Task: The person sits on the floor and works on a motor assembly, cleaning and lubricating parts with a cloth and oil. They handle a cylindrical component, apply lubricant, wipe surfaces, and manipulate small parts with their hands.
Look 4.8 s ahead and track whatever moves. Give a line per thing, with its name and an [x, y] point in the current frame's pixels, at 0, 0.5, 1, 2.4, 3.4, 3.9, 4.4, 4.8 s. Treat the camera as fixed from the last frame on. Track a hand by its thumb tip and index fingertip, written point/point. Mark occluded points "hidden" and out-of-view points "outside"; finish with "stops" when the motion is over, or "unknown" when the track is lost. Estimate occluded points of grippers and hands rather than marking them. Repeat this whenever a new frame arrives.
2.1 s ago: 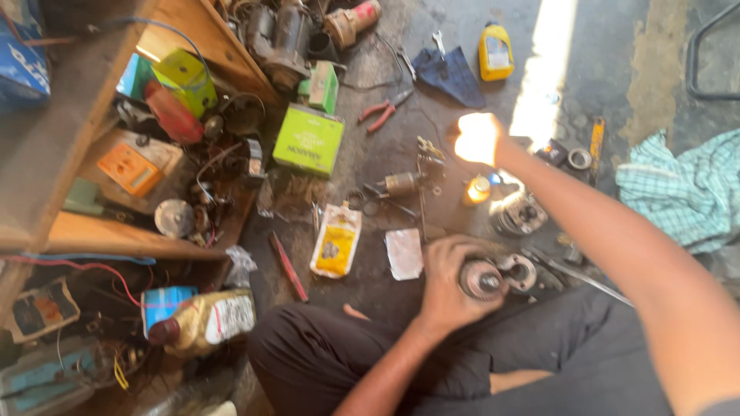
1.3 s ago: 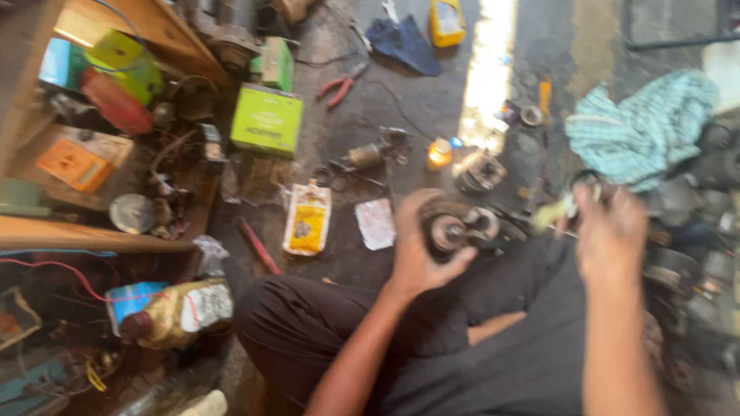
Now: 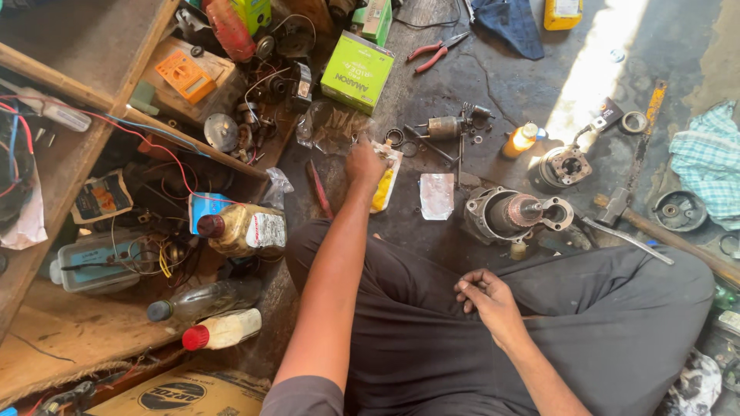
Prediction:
yellow and white grease pouch: [383, 179] [488, 287] [551, 324] [431, 175] stops
cream plastic fork lever: hidden [447, 263] [505, 305] [392, 201] [583, 266] [576, 268] [589, 278] [585, 276]
left hand: [392, 162]/[367, 142] [487, 275]/[484, 256] [551, 313]/[554, 291] [400, 163]/[398, 162] [577, 276]/[571, 258] [579, 282]/[560, 265] [581, 287]/[565, 269] [578, 285]/[557, 266]
right hand: [464, 283]/[462, 283] [513, 292]/[521, 267] [561, 315]/[566, 300] [581, 329]/[586, 289] [597, 293]/[635, 265] [584, 299]/[618, 273] [597, 310]/[630, 274] [619, 339]/[629, 296]

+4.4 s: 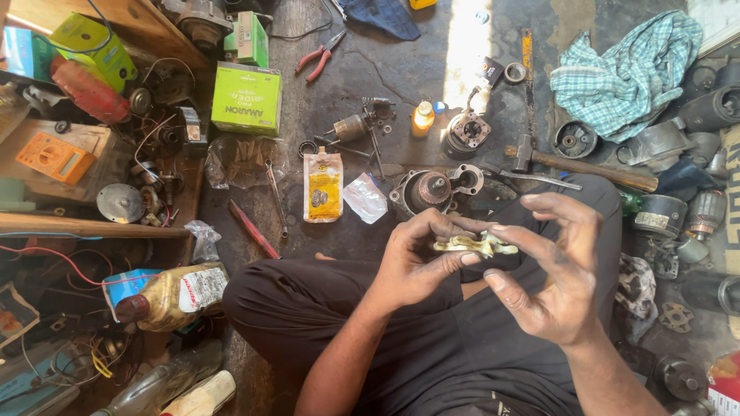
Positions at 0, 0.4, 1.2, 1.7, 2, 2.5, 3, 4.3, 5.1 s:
cream plastic fork lever: [476, 245] [472, 245] [471, 230] [497, 231] [492, 231] [493, 233] [494, 234] [490, 236] [500, 238]
left hand: [473, 256]/[455, 243] [468, 255]/[448, 243] [473, 246]/[460, 217] [483, 255]/[483, 229] [476, 246]/[480, 231] [478, 251]/[481, 231] [481, 254]/[479, 232] [474, 245]/[477, 231] [484, 250]/[485, 236]
right hand: [487, 275]/[502, 232] [507, 298]/[506, 254] [509, 263]/[530, 214] [510, 254]/[534, 204] [495, 278]/[512, 232] [484, 290]/[496, 237] [492, 285]/[504, 243] [495, 272]/[496, 241] [497, 295]/[506, 255]

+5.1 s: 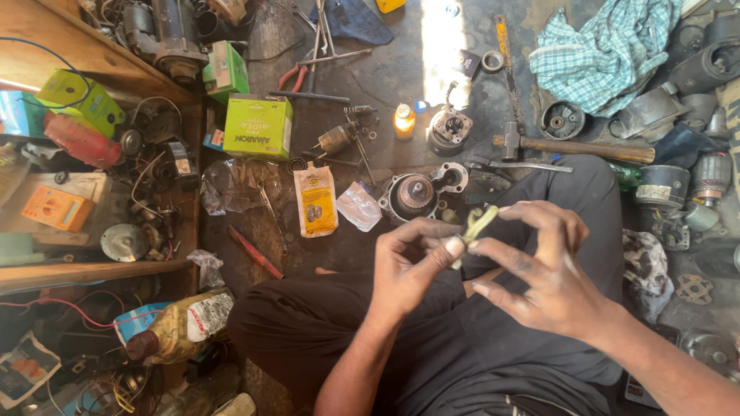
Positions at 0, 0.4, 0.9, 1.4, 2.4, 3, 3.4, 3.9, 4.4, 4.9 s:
cream plastic fork lever: [473, 232] [470, 233] [464, 235] [460, 232] [463, 225] [452, 221] [466, 223] [482, 193] [483, 175] [428, 118]
cylindrical motor armature: [415, 192] [415, 192] [415, 192] [415, 192] [415, 192] [415, 192] [415, 192] [403, 184] [380, 176] [398, 180]
metal starter motor housing: [422, 194] [422, 194] [422, 194] [422, 194] [422, 194] [422, 194] [422, 194] [427, 177] [410, 163] [414, 166]
left hand: [458, 246]/[459, 232] [453, 245]/[455, 231] [446, 247]/[450, 234] [441, 244]/[444, 230] [459, 248]/[454, 227] [454, 239]/[451, 232] [448, 231]/[445, 238] [430, 194]/[404, 163] [409, 185]/[399, 167] [419, 184]/[404, 167]
right hand: [478, 289]/[479, 249] [474, 275]/[473, 245] [476, 278]/[486, 246] [466, 276]/[471, 243] [476, 251]/[531, 232] [473, 249]/[516, 223] [491, 239]/[543, 223] [511, 206]/[570, 165] [513, 187]/[567, 151] [422, 132]/[459, 99]

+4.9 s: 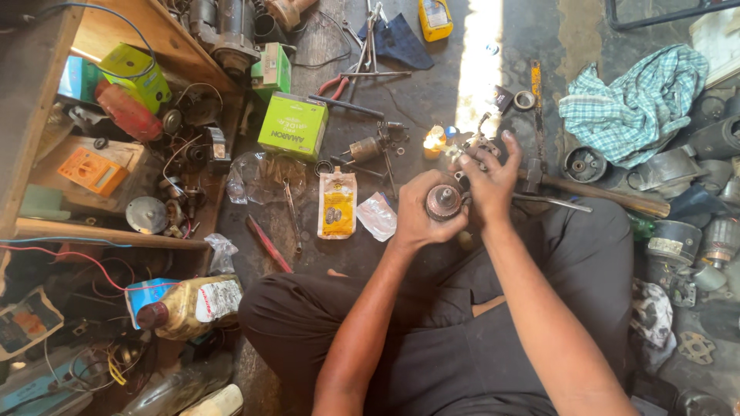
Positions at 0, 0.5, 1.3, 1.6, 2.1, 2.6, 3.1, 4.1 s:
cream plastic fork lever: [474, 148] [479, 157] [482, 157] [489, 156] [477, 161] [473, 165] [495, 173] hidden
cylindrical motor armature: [444, 201] [455, 193] [448, 191] [457, 198] [453, 208] [459, 204] [413, 177] [432, 183]
metal starter motor housing: [461, 191] [472, 191] [469, 193] [476, 196] [473, 199] [475, 199] [469, 214] [469, 214]
left hand: [464, 209]/[453, 190] [474, 198]/[461, 187] [472, 201]/[463, 185] [479, 205]/[467, 188] [474, 215]/[455, 184] [477, 209]/[460, 187] [449, 179]/[440, 170] [473, 191]/[458, 160]
right hand: [467, 160]/[506, 135] [485, 173]/[545, 158] [489, 178]/[547, 166] [492, 177]/[550, 166] [487, 174]/[529, 152] [484, 178]/[539, 158] [516, 188]/[577, 147] [487, 211]/[519, 152]

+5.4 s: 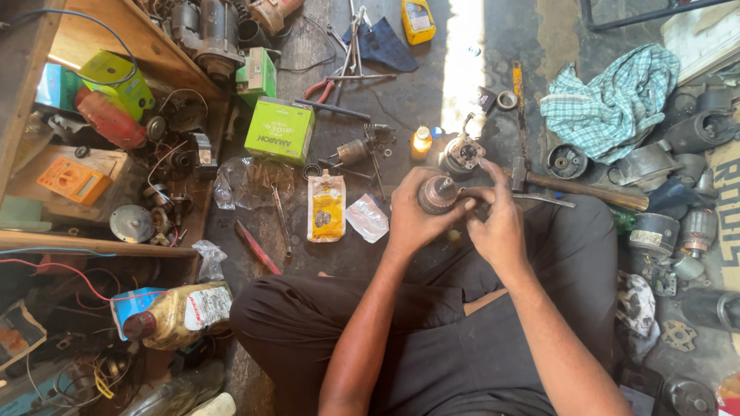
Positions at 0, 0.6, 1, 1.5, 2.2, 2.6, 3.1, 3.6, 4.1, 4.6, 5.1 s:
teal checked cloth: [608, 104] [608, 104] [608, 104] [608, 104] [608, 104] [623, 100] [613, 97] [606, 109] [616, 96] [631, 91] outside
cylindrical motor armature: [438, 193] [436, 192] [440, 203] [434, 205] [438, 210] [435, 208] [430, 207] [428, 208] [440, 213] stops
metal starter motor housing: [460, 206] [459, 203] [464, 203] [454, 211] [457, 216] [455, 211] [448, 210] [445, 213] [451, 218] stops
small metal solenoid plunger: [379, 129] [379, 129] [379, 129] [379, 129] [379, 129] [379, 129] [379, 129] [379, 129] [380, 135] [382, 123] [473, 135]
left hand: [469, 203]/[445, 181] [470, 211]/[444, 179] [465, 229]/[442, 183] [453, 246]/[424, 174] [448, 242]/[429, 180] [451, 235]/[426, 177] [445, 232]/[420, 178] [432, 245]/[399, 191] [387, 147]/[380, 126] [383, 127]/[379, 116] [490, 155]/[489, 130]
right hand: [467, 209]/[486, 160] [459, 200]/[488, 154] [459, 202]/[492, 158] [469, 206]/[487, 169] [475, 206]/[498, 164] [600, 132]/[634, 118] [607, 125]/[622, 119] [606, 134]/[627, 127] [566, 147]/[621, 109] [607, 122]/[624, 126] outside

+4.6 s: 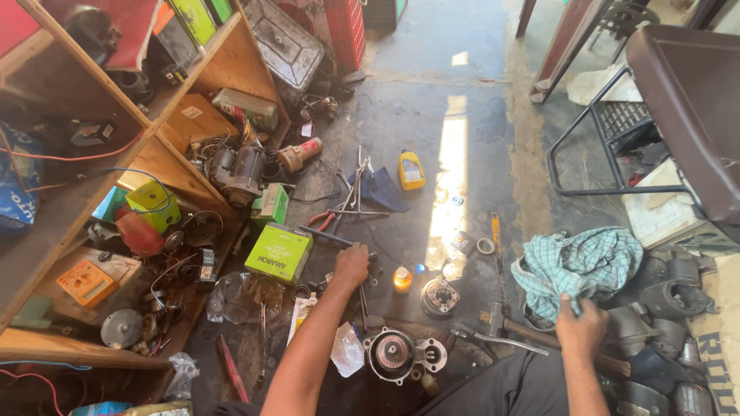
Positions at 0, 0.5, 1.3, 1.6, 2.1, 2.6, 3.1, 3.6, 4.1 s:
teal checked cloth: [575, 268] [664, 380] [561, 415] [547, 412] [548, 402] [556, 364] [520, 392] [513, 391] [516, 386]
small metal solenoid plunger: [369, 257] [435, 304] outside outside [478, 415] outside hidden hidden hidden
left hand: [366, 265]/[364, 254] [432, 329]/[436, 302] outside outside [467, 394]/[482, 403] [465, 391]/[492, 411] outside outside outside/[504, 411]
right hand: [561, 289]/[578, 294] outside outside/[523, 415] outside outside outside/[554, 406] outside outside outside

